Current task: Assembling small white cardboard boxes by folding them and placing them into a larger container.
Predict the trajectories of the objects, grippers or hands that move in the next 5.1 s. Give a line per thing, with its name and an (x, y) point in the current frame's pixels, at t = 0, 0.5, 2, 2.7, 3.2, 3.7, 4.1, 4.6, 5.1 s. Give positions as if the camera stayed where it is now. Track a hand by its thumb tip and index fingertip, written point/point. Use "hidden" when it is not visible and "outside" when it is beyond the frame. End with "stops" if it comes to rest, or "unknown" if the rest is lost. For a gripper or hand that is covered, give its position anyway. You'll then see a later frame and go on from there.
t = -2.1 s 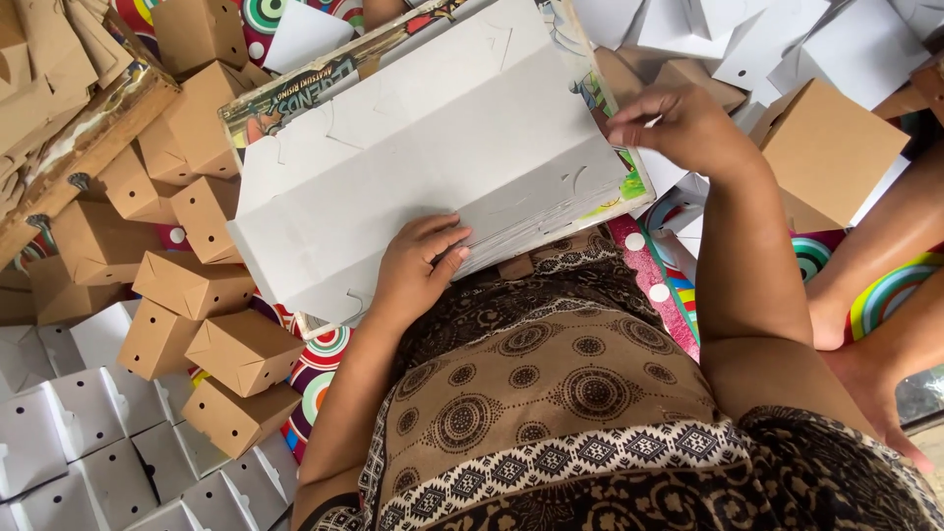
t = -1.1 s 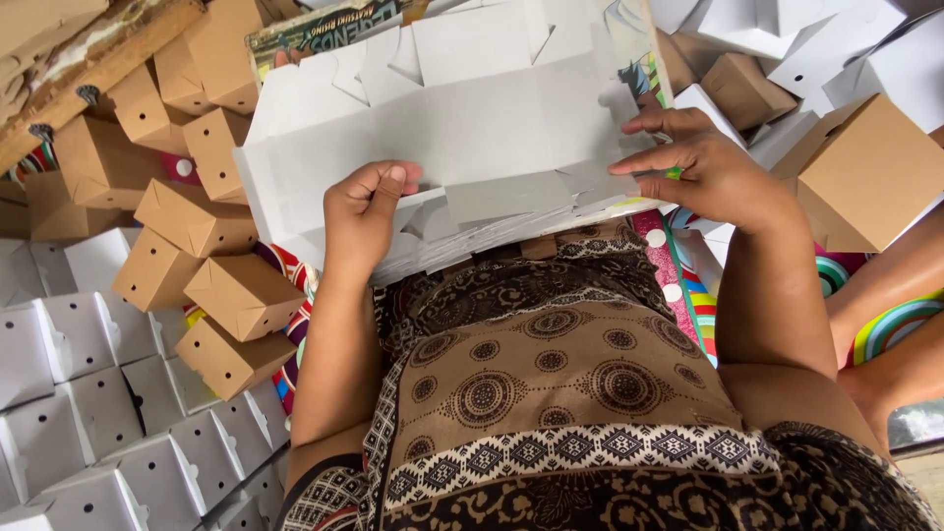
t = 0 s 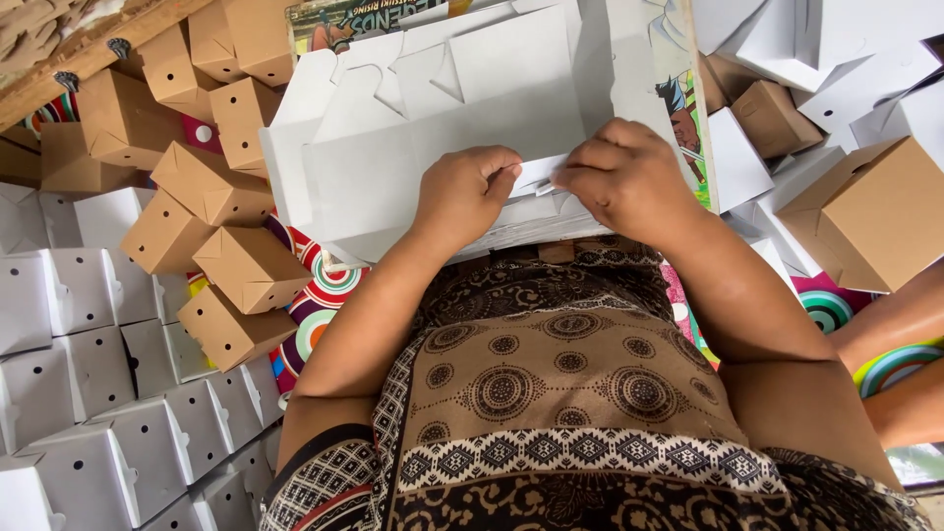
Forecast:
white folding cardboard box: (460, 121) (472, 110) (412, 69) (448, 82) (556, 108) (552, 119) (540, 101) (562, 84) (497, 78)
left hand: (506, 170)/(518, 172) (500, 168)/(516, 170) (383, 111)/(371, 110) (478, 149)/(468, 130) (526, 194)/(538, 164) (488, 207)/(510, 200) (506, 188)/(523, 179) (528, 151)/(547, 147) (533, 152)/(541, 145)
right hand: (560, 165)/(567, 178) (590, 148)/(592, 159) (502, 155)/(514, 142) (512, 103)/(494, 105) unknown

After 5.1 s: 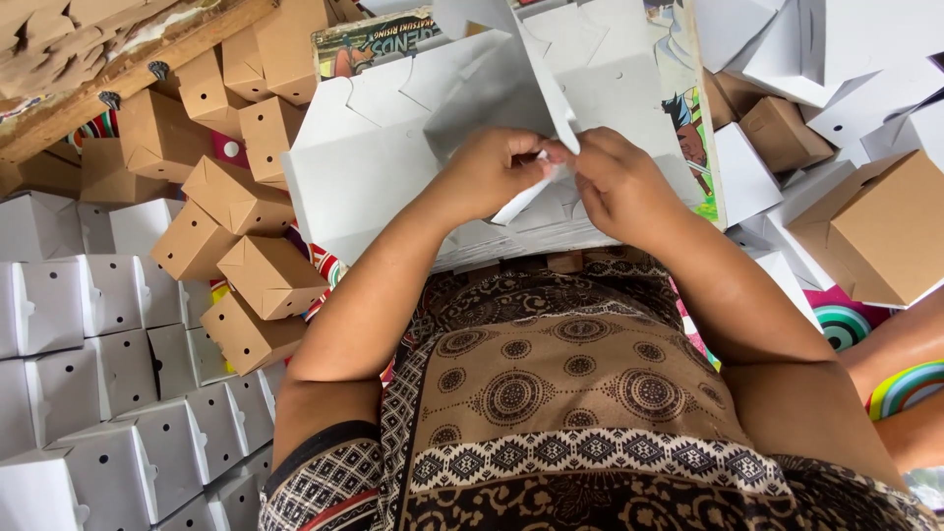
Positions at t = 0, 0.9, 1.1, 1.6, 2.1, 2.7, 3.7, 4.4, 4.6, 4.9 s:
white folding cardboard box: (509, 96) (486, 88) (478, 109) (473, 116) (478, 113) (495, 120) (552, 108) (552, 125) (533, 132) (526, 127)
left hand: (543, 166)/(551, 160) (491, 122)/(477, 104) (509, 139)/(488, 118) (514, 152)/(509, 120) (510, 147)/(502, 112) (524, 152)/(513, 122) (592, 234)/(599, 166) (477, 164)/(468, 127) (471, 148)/(465, 119) (472, 150)/(464, 119)
right hand: (576, 162)/(572, 173) (544, 154)/(543, 148) (553, 143)/(550, 140) (553, 154)/(549, 145) (557, 165)/(550, 155) (549, 161)/(538, 148) (594, 125)/(600, 132) (631, 106)/(627, 79) (598, 121)/(592, 90) (587, 126)/(578, 88)

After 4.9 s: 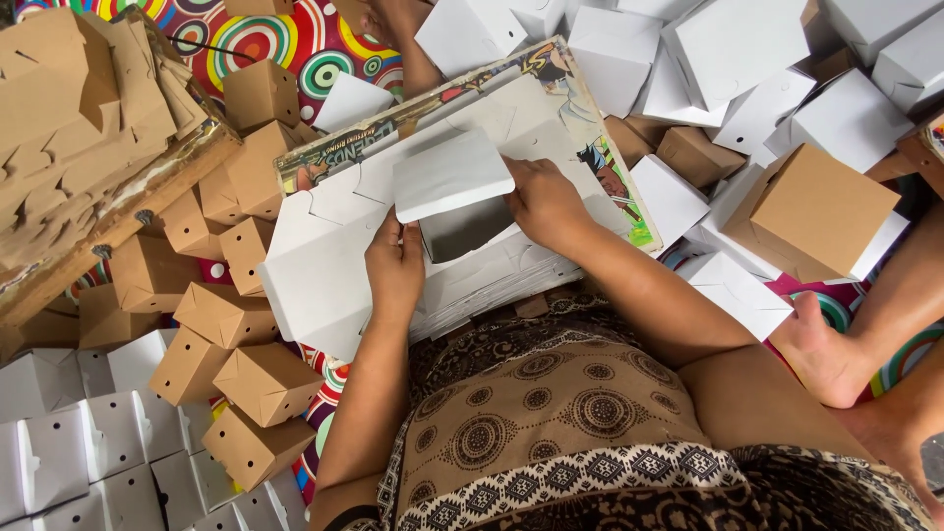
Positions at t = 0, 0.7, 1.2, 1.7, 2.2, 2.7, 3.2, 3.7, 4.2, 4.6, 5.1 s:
white folding cardboard box: (454, 195) (455, 198) (456, 195) (477, 200) hidden hidden hidden hidden hidden hidden hidden
white folding cardboard box: (342, 243) (342, 243) (342, 243) (342, 243) (342, 243) (342, 243) (445, 208) (438, 205) stops
left hand: (412, 223)/(402, 199) (448, 256)/(407, 199) (445, 256)/(428, 214) (421, 262)/(397, 216) (433, 255)/(407, 216) (442, 252)/(427, 218) (490, 297)/(490, 272) (481, 293)/(481, 267) (485, 302)/(488, 272) (485, 302)/(486, 272) (479, 292)/(482, 275)
right hand: (504, 184)/(489, 155) (488, 235)/(484, 151) (497, 227)/(487, 176) (509, 169)/(509, 157) (520, 140)/(508, 129) (637, 191)/(635, 172) (612, 221)/(609, 201) (591, 190)/(589, 186) (607, 236)/(597, 216) (607, 240)/(597, 224) (597, 194)/(594, 191)

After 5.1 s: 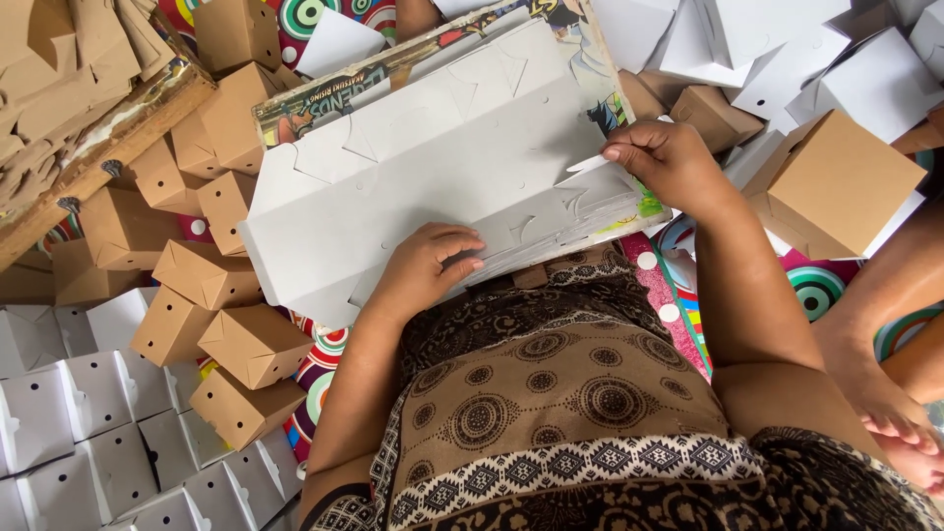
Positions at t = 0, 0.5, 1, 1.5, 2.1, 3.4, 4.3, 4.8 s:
white folding cardboard box: (431, 170) (455, 167) (424, 180) (425, 178) (429, 177) (439, 179) (444, 149) (458, 163)
left hand: (480, 263)/(483, 245) (467, 244)/(448, 204) (511, 253)/(516, 232) (524, 248)/(528, 206) (533, 247)/(533, 203) (481, 244)/(462, 191) (483, 214)/(494, 216) (420, 174)/(429, 160)
right hand: (608, 158)/(604, 155) (615, 119)/(614, 124) (592, 147)/(591, 153) (603, 147)/(601, 149) (609, 159)/(603, 159) (575, 151)/(575, 154) (531, 198)/(536, 215) (509, 192)/(513, 161)

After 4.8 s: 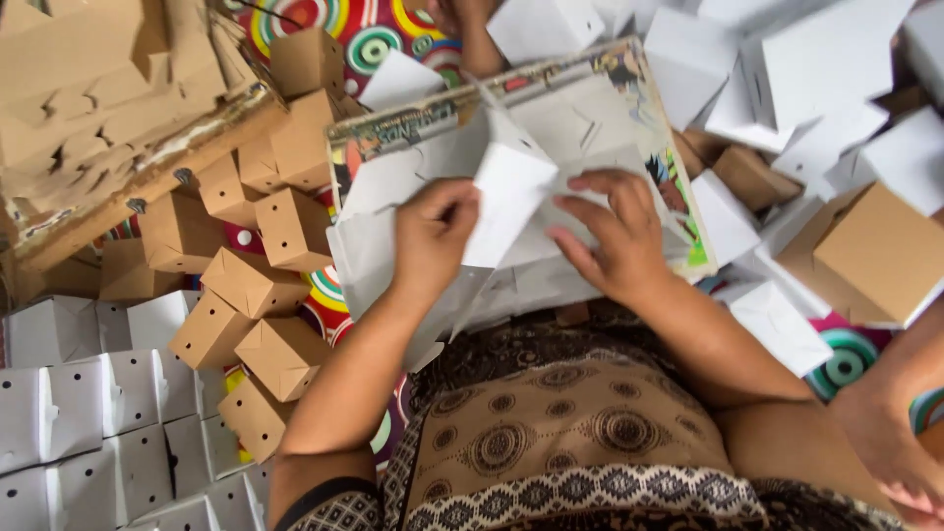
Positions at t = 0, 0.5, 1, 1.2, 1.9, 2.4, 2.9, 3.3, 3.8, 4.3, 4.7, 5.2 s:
white folding cardboard box: (501, 199) (444, 191) (467, 207) (480, 203) (521, 198) (526, 199) (518, 223) (522, 214) (525, 194) (497, 208) (473, 183) (492, 192)
left hand: (467, 206)/(476, 194) (440, 221)/(425, 222) (512, 253)/(495, 226) (545, 262)/(524, 228) (468, 277)/(485, 249) (480, 261)/(486, 262) (501, 289)/(505, 301) (505, 281)/(524, 275) (528, 252)/(539, 252) (532, 243)/(537, 242) (458, 207)/(446, 202) (499, 231)/(469, 222)
right hand: (546, 227)/(552, 200) (524, 247)/(516, 238) (536, 224)/(525, 223) (550, 209)/(549, 211) (600, 142)/(597, 135) (583, 343)/(553, 315) (573, 283)/(557, 273) (590, 262)/(586, 253) (563, 246)/(571, 239) (557, 247)/(557, 251) (526, 295)/(549, 230) (565, 258)/(547, 249)

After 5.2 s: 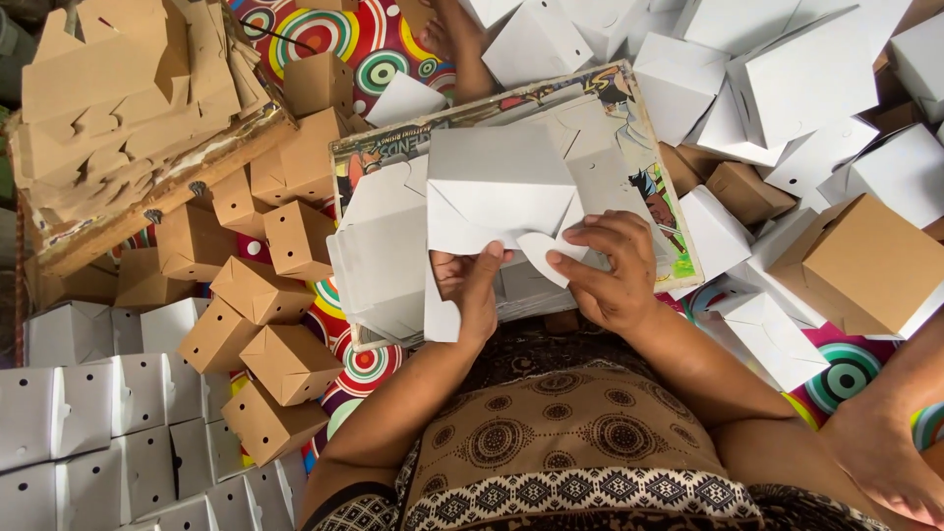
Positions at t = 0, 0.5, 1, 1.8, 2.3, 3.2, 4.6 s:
white folding cardboard box: (494, 199) (484, 206) (490, 212) (521, 201) (519, 210) (504, 212) (503, 212)
left hand: (500, 238)/(471, 229) (521, 248)/(487, 232) (555, 259)/(515, 236) (450, 246)/(420, 205) (460, 226)/(459, 202) (461, 231)/(457, 219) (453, 230)/(453, 212)
right hand: (564, 265)/(547, 257) (561, 253)/(546, 249) (551, 248)/(544, 241) (596, 210)/(630, 191) (582, 202)/(576, 187) (544, 220)/(558, 197) (566, 212)/(563, 169)

